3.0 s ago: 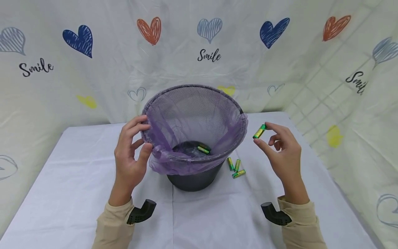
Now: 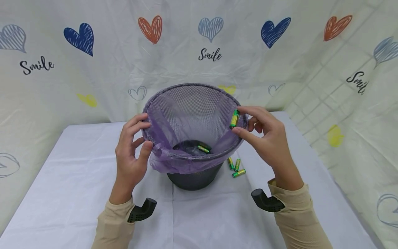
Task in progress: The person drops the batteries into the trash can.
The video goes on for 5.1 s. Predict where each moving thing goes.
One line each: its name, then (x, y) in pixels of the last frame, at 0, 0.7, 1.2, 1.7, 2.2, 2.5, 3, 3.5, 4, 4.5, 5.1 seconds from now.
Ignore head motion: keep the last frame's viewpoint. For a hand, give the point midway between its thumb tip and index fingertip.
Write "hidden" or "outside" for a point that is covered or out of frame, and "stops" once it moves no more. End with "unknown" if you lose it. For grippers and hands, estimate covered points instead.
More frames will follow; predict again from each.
right hand: (241, 121) (241, 122) (246, 122) (251, 123) (255, 126) (258, 129) (260, 133) (261, 139) (260, 145) (254, 147) (254, 148)

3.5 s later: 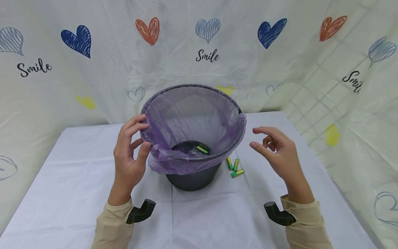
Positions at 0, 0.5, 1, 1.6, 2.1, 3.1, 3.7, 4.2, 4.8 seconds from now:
right hand: (259, 138) (258, 144) (252, 147) (252, 148) (249, 150) (244, 157) (243, 161) (241, 163) (240, 164)

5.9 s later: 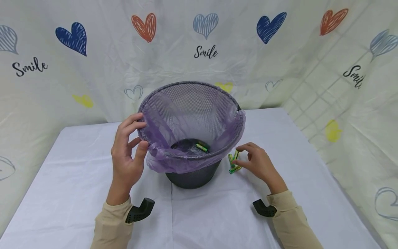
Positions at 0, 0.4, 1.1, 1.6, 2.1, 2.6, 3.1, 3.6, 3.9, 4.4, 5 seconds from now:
green and yellow battery: (236, 156) (237, 153) (238, 150) (239, 148) (241, 146) (243, 145) (245, 145) (247, 144) (248, 144) (251, 142) (255, 139)
right hand: (240, 157) (241, 155) (243, 151) (245, 149) (247, 147) (249, 147) (251, 146) (253, 145) (255, 145) (258, 145) (262, 140)

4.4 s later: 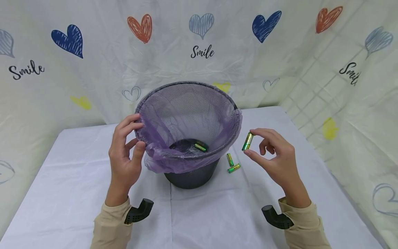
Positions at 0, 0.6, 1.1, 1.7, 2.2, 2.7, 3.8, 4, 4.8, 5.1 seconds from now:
green and yellow battery: (248, 141) (251, 137) (253, 134) (248, 129) (242, 125) (237, 124) hidden hidden hidden hidden
right hand: (255, 144) (259, 139) (260, 134) (256, 129) (250, 126) (244, 124) (246, 128) (248, 128) (254, 135) (254, 138)

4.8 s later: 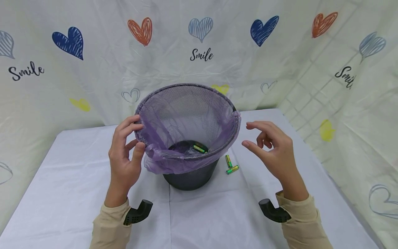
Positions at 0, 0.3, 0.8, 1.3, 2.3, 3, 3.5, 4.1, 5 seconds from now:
right hand: (252, 136) (252, 139) (250, 144) (245, 149) (238, 156) (237, 156) (237, 157) (235, 160) (232, 159)

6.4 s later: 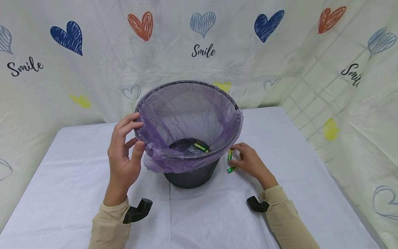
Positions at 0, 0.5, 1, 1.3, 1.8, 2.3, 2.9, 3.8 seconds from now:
green and yellow battery: (230, 155) (230, 152) (233, 150) (234, 148) (237, 145) (239, 143) (240, 142) (243, 142)
right hand: (234, 156) (234, 154) (238, 150) (239, 149) (242, 146) (245, 144) (246, 143) (249, 144)

